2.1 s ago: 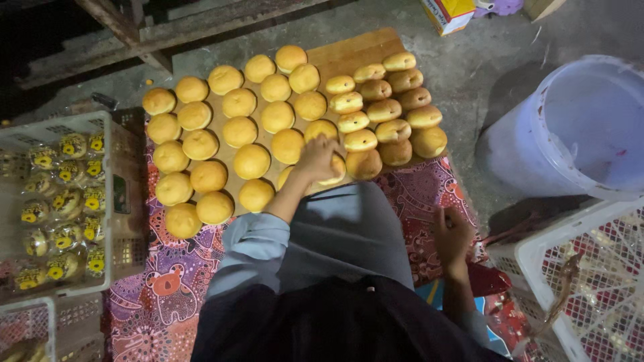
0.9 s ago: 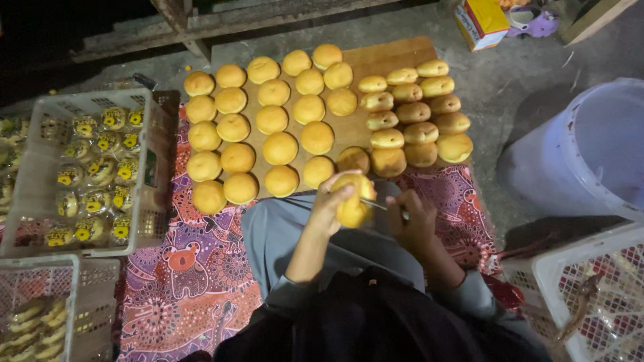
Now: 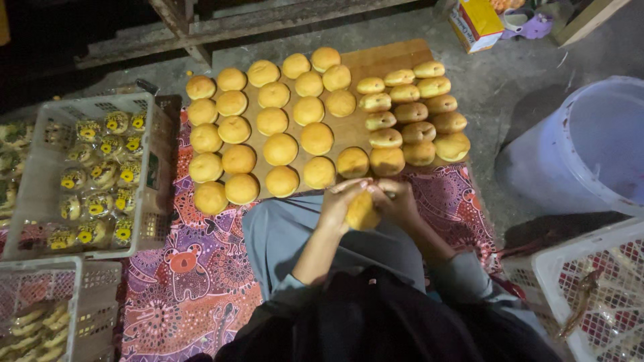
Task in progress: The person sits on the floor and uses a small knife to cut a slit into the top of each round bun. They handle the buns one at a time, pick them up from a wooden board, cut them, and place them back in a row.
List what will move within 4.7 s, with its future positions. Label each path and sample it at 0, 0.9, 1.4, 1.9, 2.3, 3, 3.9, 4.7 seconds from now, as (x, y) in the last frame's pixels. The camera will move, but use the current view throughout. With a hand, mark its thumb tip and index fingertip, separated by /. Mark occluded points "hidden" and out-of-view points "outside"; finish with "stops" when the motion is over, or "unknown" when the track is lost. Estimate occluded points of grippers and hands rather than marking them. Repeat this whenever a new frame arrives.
small knife: (388, 193) (423, 187) (419, 190) (416, 192) (371, 189) (391, 199) (379, 195) (423, 186)
round golden bun: (362, 210) (354, 141) stops
round golden bun: (340, 104) (340, 104) (347, 100) (351, 141) (344, 180) (364, 199) (356, 200) (355, 123)
left hand: (363, 184)/(368, 180) (348, 153)/(362, 131) (342, 101)/(331, 95) (345, 142)/(335, 125) (332, 171)/(339, 157) (363, 178)/(366, 174) (351, 181)/(352, 177) (351, 136)/(352, 119)
right hand: (372, 186)/(379, 197) (448, 174)/(447, 184) (485, 207)/(482, 214) (431, 194)/(428, 196) (384, 196)/(389, 195) (380, 184)/(387, 198) (365, 184)/(368, 194) (444, 172)/(443, 181)

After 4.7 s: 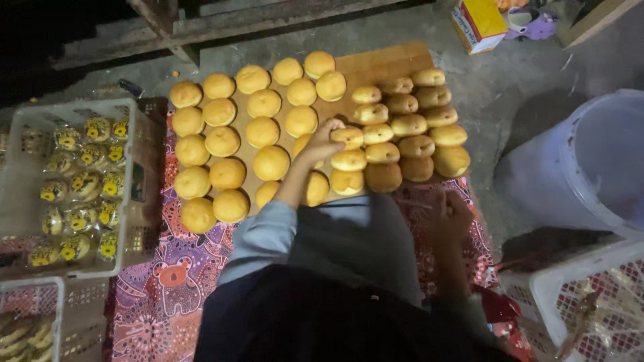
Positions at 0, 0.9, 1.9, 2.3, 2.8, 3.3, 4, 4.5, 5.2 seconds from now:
small knife: (417, 204) (438, 205) (370, 200) (377, 210) (385, 210) (372, 201) (439, 166) (459, 214) (390, 167)
round golden bun: (330, 85) (341, 83) (349, 193) (357, 209) (355, 212) (348, 210) (338, 117) stops
round golden bun: (319, 64) (319, 64) (319, 64) (319, 64) (319, 64) (319, 64) (319, 64) (320, 66) (348, 130)
left hand: (343, 149)/(344, 132) (344, 90)/(328, 74) (339, 175)/(344, 167) (356, 185)/(361, 179) (357, 189)/(359, 183) (342, 188)/(344, 182) (335, 131)/(342, 110) (320, 78)/(313, 75) (337, 129)/(343, 119)
right hand: (438, 191)/(437, 199) (447, 221)/(449, 215) (383, 200)/(388, 200) (387, 193)/(386, 201) (374, 199)/(374, 206) (361, 188)/(362, 194) (465, 151)/(462, 161) (478, 206)/(471, 218) (402, 175)/(401, 169)

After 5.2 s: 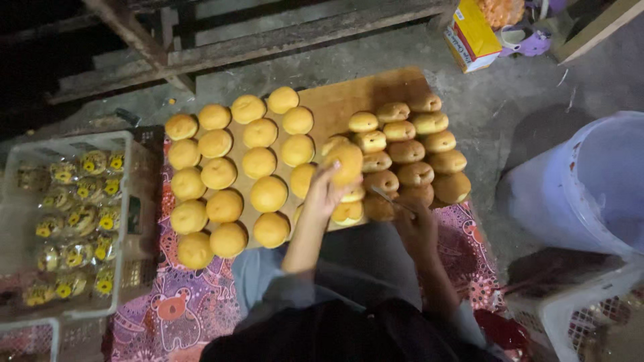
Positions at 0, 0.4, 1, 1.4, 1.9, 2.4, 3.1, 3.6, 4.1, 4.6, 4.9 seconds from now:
small knife: (388, 200) (342, 250) (372, 259) (359, 256) hidden hidden (366, 239) (342, 271) (359, 270) (354, 257) (353, 258)
round golden bun: (343, 165) (312, 247) (337, 273) (332, 261) (345, 222) (336, 128) stops
round golden bun: (300, 218) (300, 218) (300, 218) (300, 218) (300, 218) (300, 218) (319, 228) (311, 282) (333, 285) (334, 272) (333, 266)
left hand: (333, 163)/(339, 150) (295, 231)/(305, 216) (329, 241)/(338, 233) (324, 234)/(329, 225) (355, 237)/(343, 199) (333, 131)/(339, 115) (325, 233)/(308, 219) (310, 261)/(318, 249) (331, 257)/(336, 249) (327, 249)/(329, 242) (339, 278)/(330, 244)
right hand: (400, 208)/(399, 202) (356, 253)/(364, 253) (355, 244)/(365, 255) (341, 243)/(348, 254) (363, 207)/(369, 211) (465, 222)/(457, 235) (379, 245)/(378, 238) (347, 264)/(358, 268) (343, 260)/(355, 267) (339, 245)/(346, 254) (343, 249)/(348, 251)

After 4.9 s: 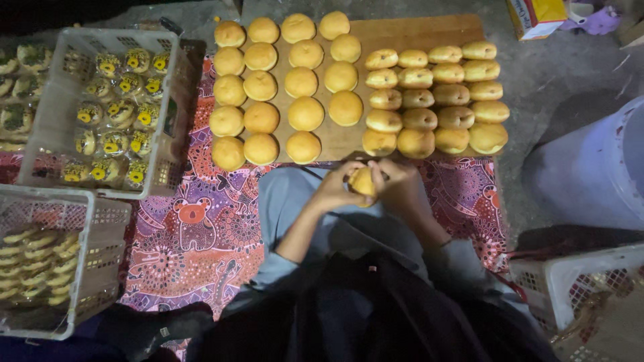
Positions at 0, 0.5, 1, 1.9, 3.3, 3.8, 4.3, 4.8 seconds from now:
small knife: (384, 176) (435, 184) (441, 190) (381, 182) (420, 149) (444, 160) (395, 132) (395, 162)
round golden bun: (363, 181) (349, 146) stops
round golden bun: (345, 108) (345, 108) (351, 105) (365, 170) (353, 122) (356, 117) stops
round golden bun: (340, 77) (340, 77) (340, 77) (340, 77) (340, 77) (349, 74) (346, 108) (366, 164)
left hand: (365, 198)/(361, 167) (340, 164)/(359, 137) (355, 113)/(337, 95) (369, 162)/(364, 146) (351, 137)/(360, 112) (347, 78)/(336, 69) (334, 100)/(337, 90) (370, 155)/(375, 139)
right hand: (377, 166)/(381, 170) (458, 167)/(457, 172) (461, 180)/(457, 195) (385, 173)/(391, 179) (444, 134)/(446, 146) (463, 144)/(462, 144) (404, 135)/(407, 131) (387, 150)/(391, 158)

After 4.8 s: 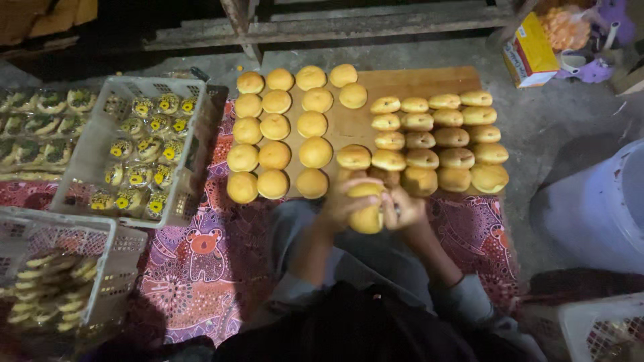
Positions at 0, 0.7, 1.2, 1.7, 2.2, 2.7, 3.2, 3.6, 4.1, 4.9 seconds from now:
small knife: (394, 205) (419, 201) (449, 210) (481, 218) (457, 201) (433, 185) (435, 209) hidden hidden hidden
round golden bun: (366, 207) (390, 205) (412, 206) (360, 142) stops
round golden bun: (352, 96) (352, 96) (352, 96) (352, 96) (350, 97) (382, 118) (422, 188) (412, 211) (401, 219) (384, 190)
left hand: (371, 197)/(376, 182) (388, 192)/(391, 182) (426, 215)/(417, 192) (352, 153)/(371, 136) (342, 102)/(335, 98) (368, 109)/(366, 104) (417, 185)/(416, 169) (415, 195)/(420, 188) (402, 201)/(405, 197) (383, 207)/(387, 175)
right hand: (387, 194)/(392, 201) (407, 187)/(408, 200) (431, 194)/(435, 206) (503, 208)/(499, 220) (513, 221)/(506, 229) (445, 194)/(448, 190) (429, 196)/(436, 201) (426, 197)/(431, 206) (414, 203)/(415, 211) (434, 197)/(439, 205)

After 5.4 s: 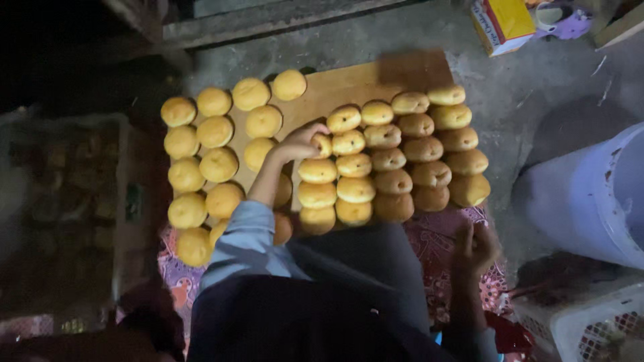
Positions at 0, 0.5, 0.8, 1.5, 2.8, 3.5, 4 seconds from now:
small knife: hidden (421, 218) (383, 205) hidden (389, 210) (422, 241) (338, 257)
round golden bun: (289, 84) (304, 70) (308, 130) (339, 284) (320, 170) (307, 121) (307, 121)
round golden bun: (282, 228) (282, 228) (282, 228) (282, 228) (282, 228) (282, 228) (293, 242)
left hand: (316, 148)/(326, 132) (308, 78)/(290, 66) (296, 123)/(293, 113) (347, 253)/(350, 238) (326, 190)/(327, 152) (257, 173)/(255, 172) (293, 245)/(277, 224)
right hand: (468, 219)/(467, 240) (446, 206)/(442, 216) (396, 210)/(398, 205) (363, 255)/(371, 262) (417, 206)/(413, 212) (453, 233)/(442, 240) (360, 266)/(360, 259)

